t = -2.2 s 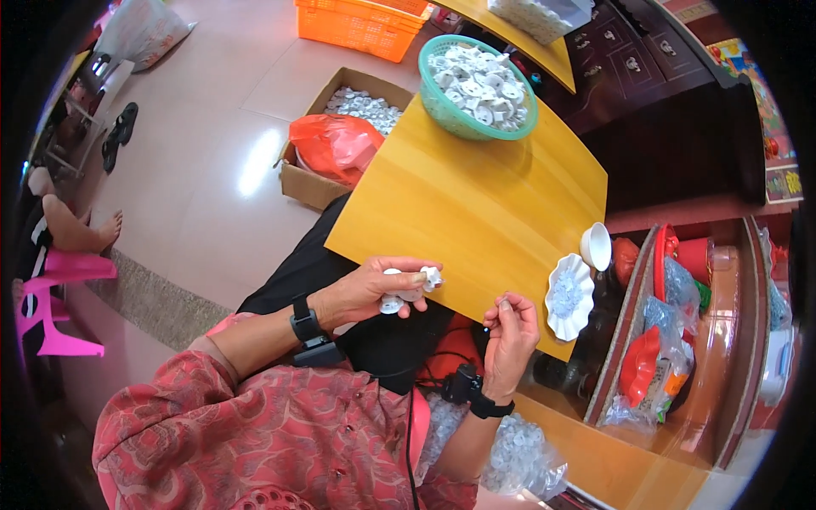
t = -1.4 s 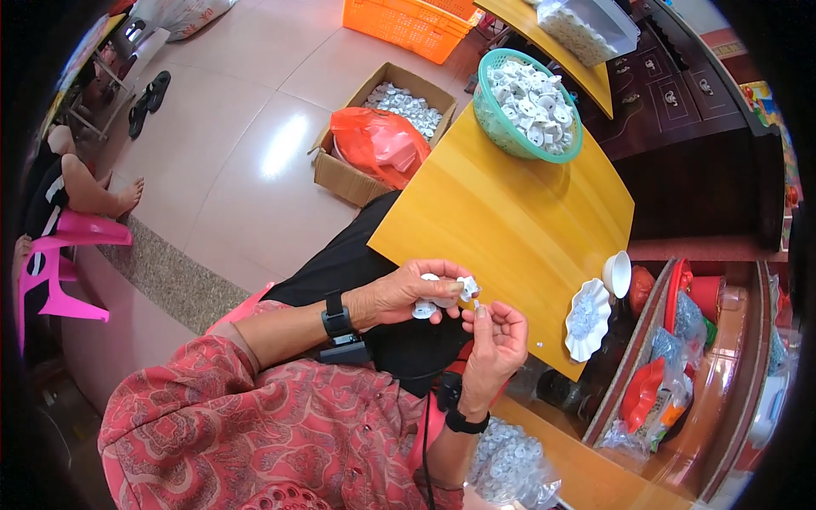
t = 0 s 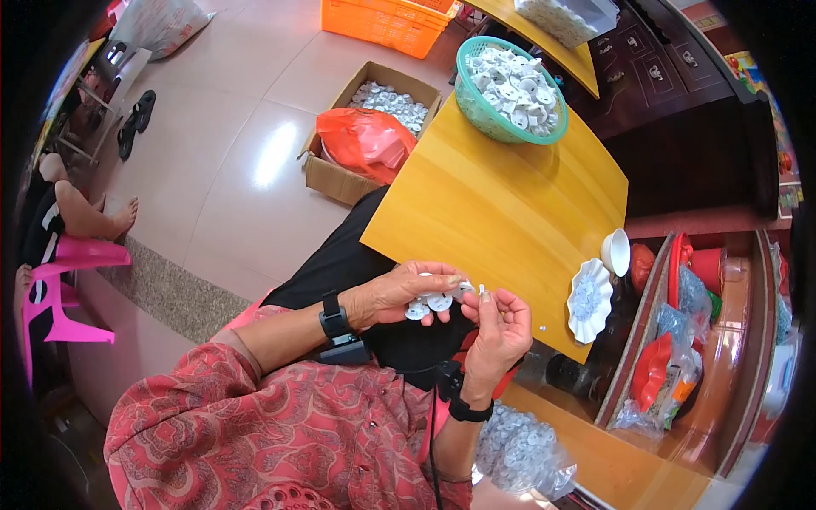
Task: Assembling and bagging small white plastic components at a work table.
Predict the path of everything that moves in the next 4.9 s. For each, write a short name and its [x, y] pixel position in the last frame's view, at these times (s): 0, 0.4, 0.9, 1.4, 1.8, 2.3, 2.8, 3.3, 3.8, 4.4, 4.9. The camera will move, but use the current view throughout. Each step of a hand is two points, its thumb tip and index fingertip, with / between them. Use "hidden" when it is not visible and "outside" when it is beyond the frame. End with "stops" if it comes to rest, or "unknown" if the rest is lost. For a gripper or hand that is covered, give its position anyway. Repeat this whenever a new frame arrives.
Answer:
handful of white plastic discs: [436, 300] [439, 295] [440, 294] [438, 292] [434, 291] [435, 293] [435, 292] [435, 290] [488, 117] hidden hidden
left hand: [455, 276]/[466, 281] [452, 270]/[464, 274] [452, 271]/[463, 275] [454, 276]/[462, 276] [454, 272]/[463, 275] [455, 272]/[462, 275] [452, 267]/[461, 273] [453, 265]/[460, 271] [518, 90]/[513, 95] [554, 57]/[539, 55] [346, 68]/[356, 72]
right hand: [490, 294]/[498, 290] [477, 297]/[492, 294] [473, 295]/[491, 288] [469, 295]/[485, 288] [466, 292]/[481, 286] [469, 293]/[480, 288] [470, 289]/[478, 289] [470, 292]/[479, 291] [445, 303]/[454, 302] [437, 309]/[445, 308] [421, 312]/[429, 310]

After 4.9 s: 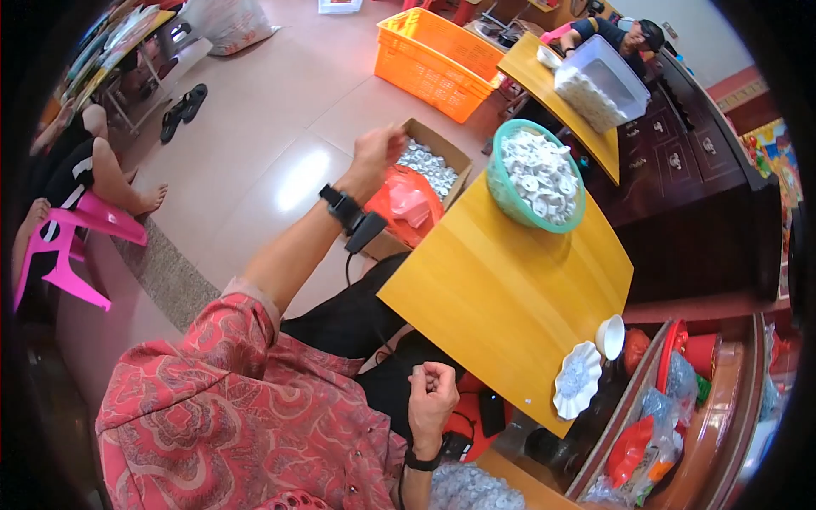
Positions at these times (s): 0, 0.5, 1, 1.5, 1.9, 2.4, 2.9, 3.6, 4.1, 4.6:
red plastic bag: [405, 204] [403, 196] [412, 155] [311, 166] [328, 232] [317, 264] [311, 252] [315, 247] [291, 251] [309, 265]
clear plastic bag: hidden hidden hidden hidden hidden hidden hidden [349, 282] [391, 274] [410, 289]
left hand: [394, 127]/[402, 133] [411, 214]/[409, 211] [401, 161]/[397, 164] [344, 173]/[355, 155] [319, 219]/[357, 186] [332, 353]/[370, 351] [309, 272]/[332, 245] [313, 247]/[332, 225] [325, 237]/[341, 223] [349, 252]/[362, 242]
right hand: [419, 368]/[426, 368] [389, 362]/[397, 359] [393, 335]/[402, 331] [388, 281]/[384, 259] [340, 295]/[336, 297] [341, 320]/[343, 298] [338, 288]/[336, 272] [352, 288]/[351, 293] [408, 297]/[399, 294] [462, 312]/[453, 305]

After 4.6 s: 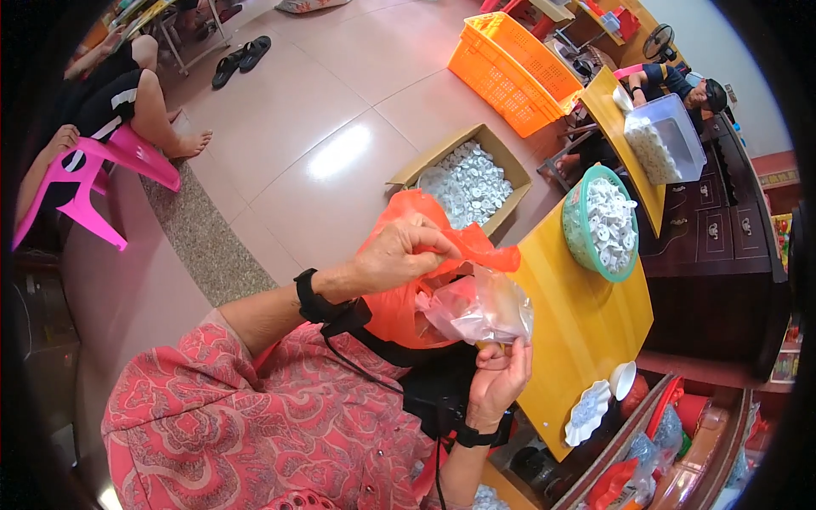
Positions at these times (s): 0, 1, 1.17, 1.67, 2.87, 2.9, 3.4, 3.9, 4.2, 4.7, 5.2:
red plastic bag: [411, 274] [405, 272] [393, 269] [378, 252] [382, 231] stops
clear plastic bag: [481, 307] [566, 348] [566, 347] [558, 349] [585, 356] [589, 358] [616, 382] [593, 373] [572, 357] [538, 331] [553, 362]
left hand: [439, 263]/[454, 256] [403, 276]/[396, 269] [390, 255]/[388, 248] [360, 225]/[362, 223] [570, 365]/[579, 357] [570, 368]/[580, 357] [597, 365]/[599, 361] [570, 314]/[574, 313] [554, 305]/[550, 307] [545, 280]/[532, 291] [534, 309]/[531, 321]
right hand: [524, 339]/[517, 330] [590, 381]/[583, 370] [590, 380]/[584, 369] [584, 379]/[577, 368] [583, 407]/[578, 397] [584, 408]/[580, 400] [594, 446]/[597, 447] [582, 440]/[591, 434] [574, 427]/[576, 422] [539, 404]/[563, 393] [566, 387]/[556, 387]

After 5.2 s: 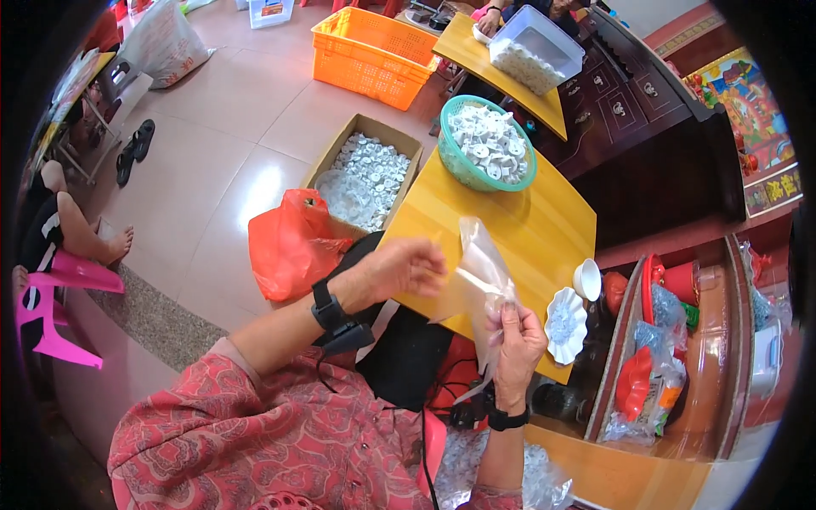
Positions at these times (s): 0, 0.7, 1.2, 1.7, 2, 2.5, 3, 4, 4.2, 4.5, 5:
clear plastic bag: [482, 287] [469, 311] [470, 312] [458, 308] [500, 300] [490, 298] [498, 302] [470, 323] [472, 319] [475, 299] [521, 271]
left hand: [434, 246]/[440, 259] [468, 265]/[462, 261] [452, 271]/[451, 264] [451, 282]/[459, 274] [435, 254]/[432, 244] [453, 326]/[463, 317] [432, 327]/[431, 317] [465, 277]/[506, 249] [462, 244]/[470, 236] [456, 237]/[462, 228] [474, 243]/[501, 225]
right hand: [508, 305]/[499, 310] [486, 309]/[474, 314] [502, 300]/[499, 301] [505, 298]/[498, 303] [526, 300]/[522, 302] [521, 299]/[519, 302] [559, 306]/[551, 305] [483, 334]/[484, 311] [530, 320]/[540, 294] [517, 321]/[557, 300] [570, 331]/[589, 313]

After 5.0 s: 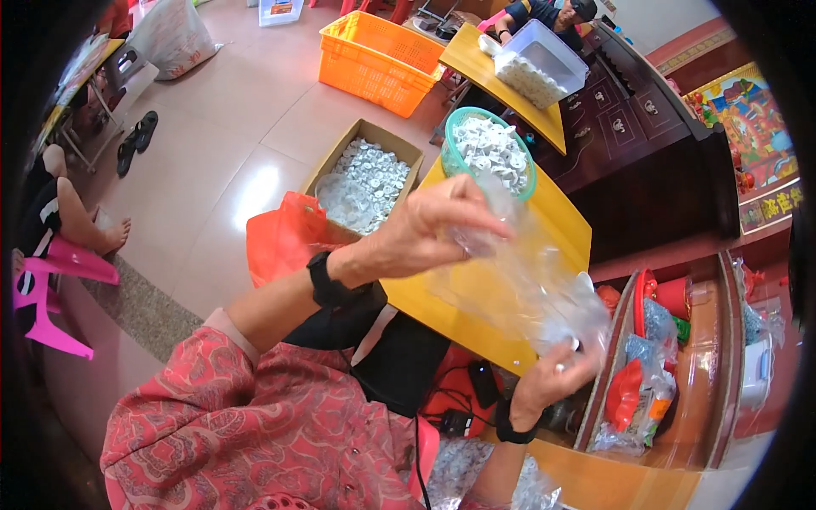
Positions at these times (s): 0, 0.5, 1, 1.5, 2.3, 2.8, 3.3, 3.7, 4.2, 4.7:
green plastic basket: [488, 156] [488, 156] [488, 166] [501, 243] [503, 257] stops
pile of white plastic components: [491, 152] [491, 152] [492, 163] [502, 242] [503, 256] stops
clear plastic bag: [520, 280] [504, 277] [512, 278] [506, 349] [612, 214] [548, 179] [533, 198] stops
left hand: [477, 252]/[504, 235] [477, 226]/[485, 213] [492, 225]/[500, 207] [472, 311]/[492, 300] [544, 164]/[556, 158] [500, 169]/[504, 158] [476, 203]/[485, 198] [478, 200]/[487, 192] [473, 200]/[477, 194] [466, 210]/[464, 203]
right hand: [564, 341]/[584, 324] [546, 325]/[549, 318] [534, 331]/[538, 325] [563, 356]/[564, 355] [640, 287]/[663, 272] [568, 250]/[575, 236] [550, 281]/[556, 270] [550, 283]/[544, 283] [549, 296]/[551, 292] [545, 298]/[545, 290]

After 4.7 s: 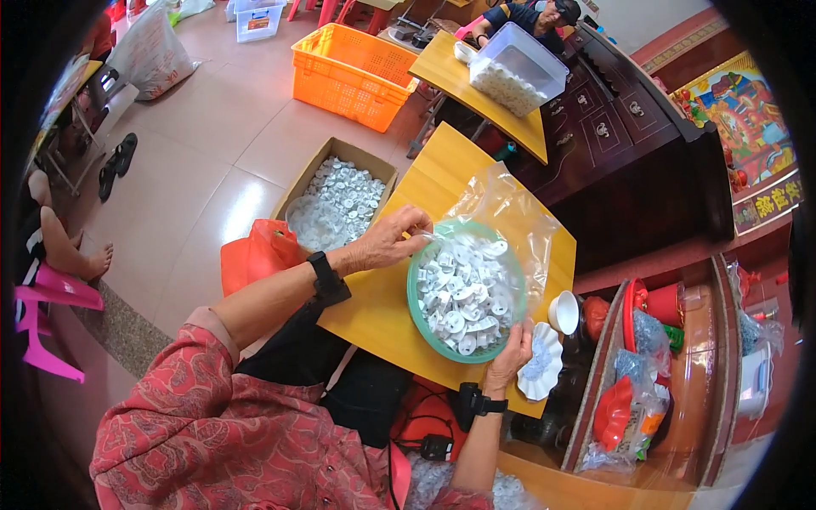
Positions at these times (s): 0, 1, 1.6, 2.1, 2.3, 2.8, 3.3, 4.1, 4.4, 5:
green plastic basket: [467, 289] [479, 356] [493, 363] [530, 347] [530, 335] [536, 326] [529, 336] [528, 343] [537, 328] [547, 351]
pile of white plastic components: [464, 291] [476, 351] [480, 341] [493, 310] [479, 294] [468, 284] [455, 278] [449, 287] [435, 269] [432, 273]
clear plastic bag: [502, 226] [470, 282] [473, 287] [483, 280] [484, 279] [485, 266] [475, 272] [474, 275] [447, 274] [444, 279]
left hand: [427, 240]/[425, 232] [428, 329]/[416, 337] [439, 332]/[422, 331] [466, 333]/[447, 334] [460, 322]/[444, 328] [464, 303]/[445, 306] [460, 323]/[445, 330] [447, 355]/[439, 354] [445, 346]/[444, 339] [439, 338]/[438, 333]
right hand: [521, 326]/[521, 316] [548, 341]/[549, 332] [557, 337]/[553, 334] [589, 298]/[585, 296] [587, 288]/[586, 291] [592, 282]/[589, 282] [585, 283]/[583, 284] [588, 281]/[586, 278] [591, 273]/[588, 271] [611, 293]/[609, 289]

